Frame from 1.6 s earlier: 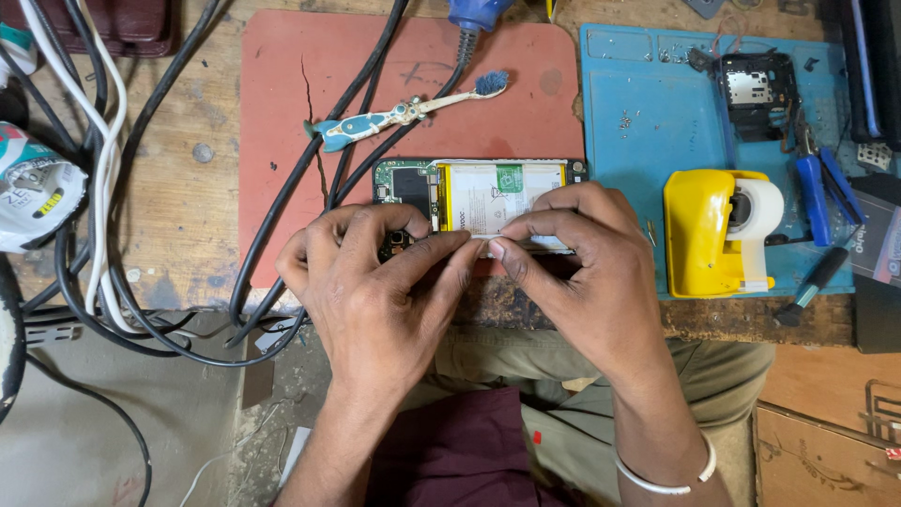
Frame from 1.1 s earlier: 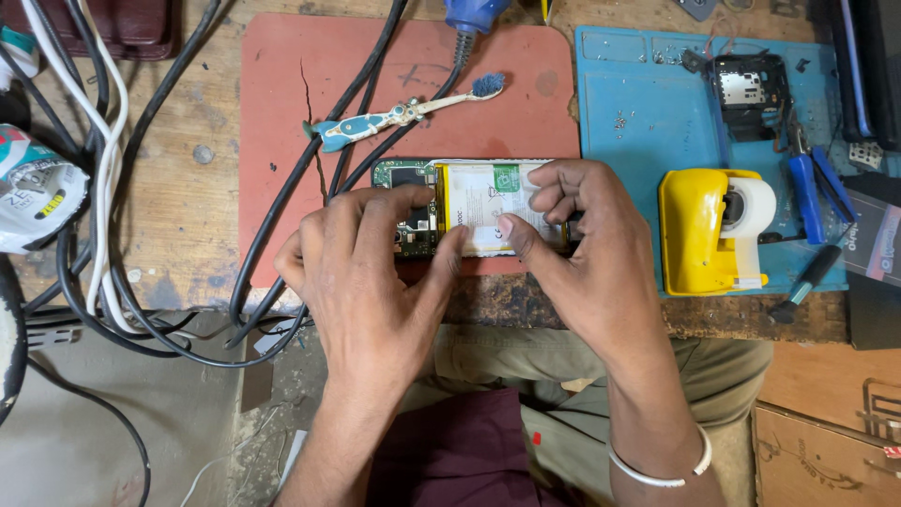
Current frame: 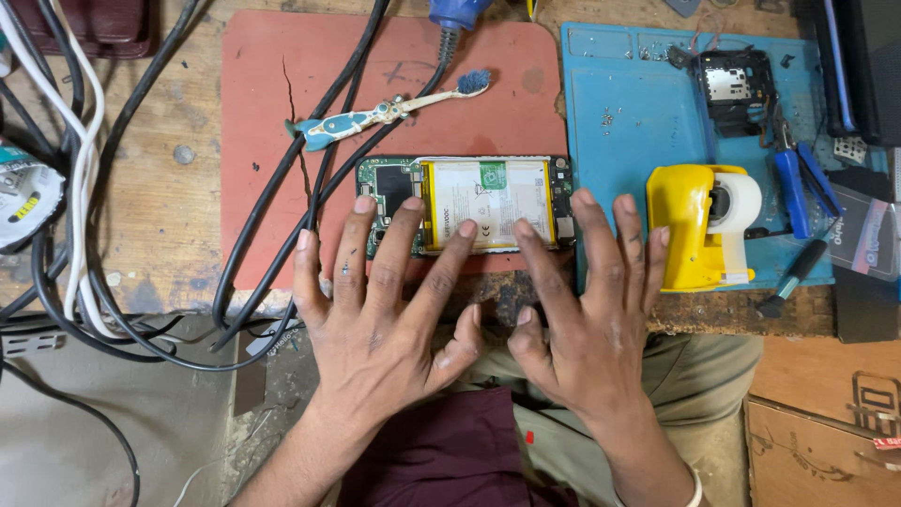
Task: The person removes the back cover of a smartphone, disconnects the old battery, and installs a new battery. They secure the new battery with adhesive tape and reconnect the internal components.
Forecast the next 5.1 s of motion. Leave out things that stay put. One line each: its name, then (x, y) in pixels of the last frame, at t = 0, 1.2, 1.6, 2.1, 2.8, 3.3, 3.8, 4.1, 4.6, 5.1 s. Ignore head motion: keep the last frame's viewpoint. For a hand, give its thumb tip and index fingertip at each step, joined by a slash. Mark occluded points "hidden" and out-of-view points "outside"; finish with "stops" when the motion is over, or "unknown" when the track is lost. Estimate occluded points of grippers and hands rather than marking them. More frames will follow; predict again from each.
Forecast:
blue-handled cutting pliers: (798, 175) (798, 175) (798, 175) (798, 175) (798, 175) (798, 175) (798, 164) (864, 153) (863, 212) (863, 206)
left hand: (473, 302)/(460, 227) (658, 379)/(685, 352) (428, 282)/(411, 255) (443, 267)/(377, 181) (438, 250)/(378, 163) (448, 255)/(391, 169) (457, 254)/(384, 152) stops
right hand: (522, 301)/(524, 225) (773, 307)/(805, 288) (577, 268)/(629, 221) (652, 269)/(658, 214) (475, 204)/(445, 146) (572, 208)/(578, 143) (796, 203)/(829, 191) (861, 198)/(889, 185) (859, 230)/(888, 218) (831, 177)/(844, 181)

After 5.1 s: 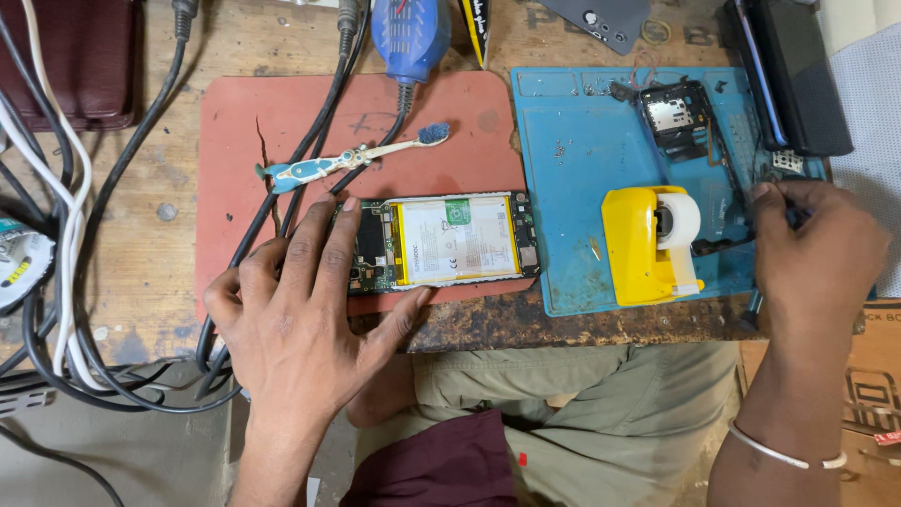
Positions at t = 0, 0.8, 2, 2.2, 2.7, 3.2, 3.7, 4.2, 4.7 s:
black phone housing frame: (693, 166) (874, 82) (432, 238) (430, 230) (428, 236) (414, 232) stops
left hand: (418, 290)/(344, 207) (414, 293)/(338, 210) (363, 319)/(242, 163) (363, 311)/(232, 155) (348, 299)/(259, 160) (329, 290)/(247, 165) (345, 311)/(307, 292) (364, 299)/(342, 270) (359, 306)/(337, 268)
right hand: (759, 192)/(772, 195) (854, 149)/(867, 150) (497, 301)/(491, 282) (498, 293)/(492, 275) (450, 299)/(467, 250) (411, 286)/(422, 238) (409, 275)/(406, 245) (399, 283)/(399, 246) (387, 289)/(392, 250)

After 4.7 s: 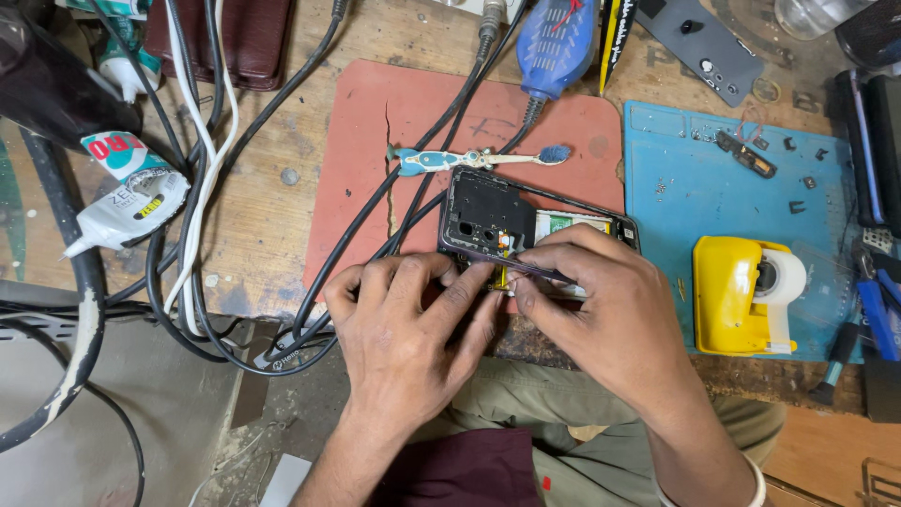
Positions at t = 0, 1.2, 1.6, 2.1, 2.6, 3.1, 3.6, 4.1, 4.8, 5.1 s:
left hand: (493, 303)/(483, 262) (491, 323)/(465, 272) (485, 331)/(463, 289) (494, 333)/(478, 290) (506, 331)/(484, 283) (514, 332)/(486, 277) (505, 347)/(486, 289) (495, 342)/(462, 295) (444, 299)/(405, 233) (446, 295)/(405, 218)
right hand: (517, 290)/(526, 255) (555, 272)/(530, 263) (539, 273)/(516, 264) (534, 286)/(518, 270) (533, 285)/(517, 271) (534, 300)/(530, 254) (557, 309)/(565, 259) (516, 336)/(501, 287) (553, 299)/(601, 174) (551, 302)/(601, 154)

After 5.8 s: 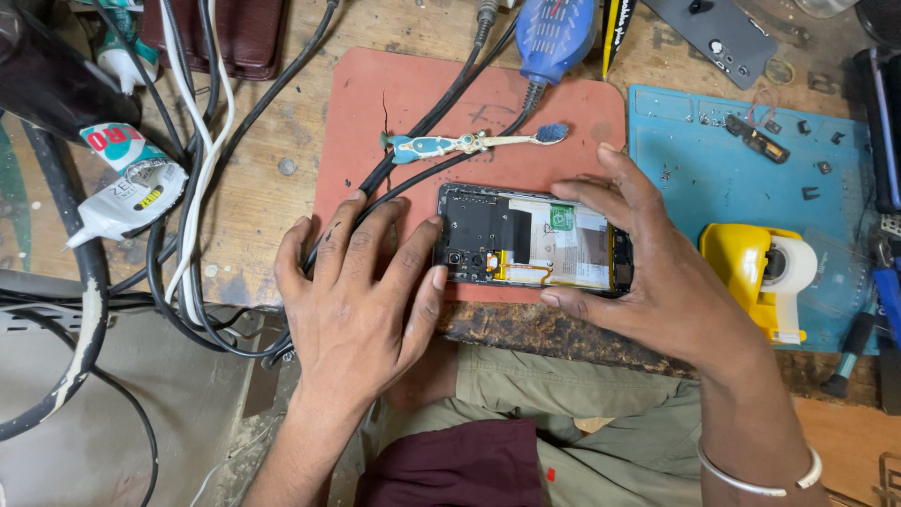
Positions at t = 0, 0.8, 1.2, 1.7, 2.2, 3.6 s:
opened smartphone with white battery: (532, 242) (540, 240) (540, 239) (543, 244) (554, 244) (567, 308)
black phone housing frame: (532, 239) (543, 236) (543, 234) (547, 239) (560, 241) (576, 320)
left hand: (436, 272)/(427, 221) (445, 266)/(435, 220) (448, 266)/(438, 221) (521, 283)/(516, 178) (544, 297)/(575, 172) (504, 324)/(505, 261)
right hand: (548, 307)/(605, 149) (617, 293)/(680, 160) (619, 296)/(677, 163) (617, 292)/(658, 150) (620, 299)/(679, 178) (642, 368)/(673, 283)

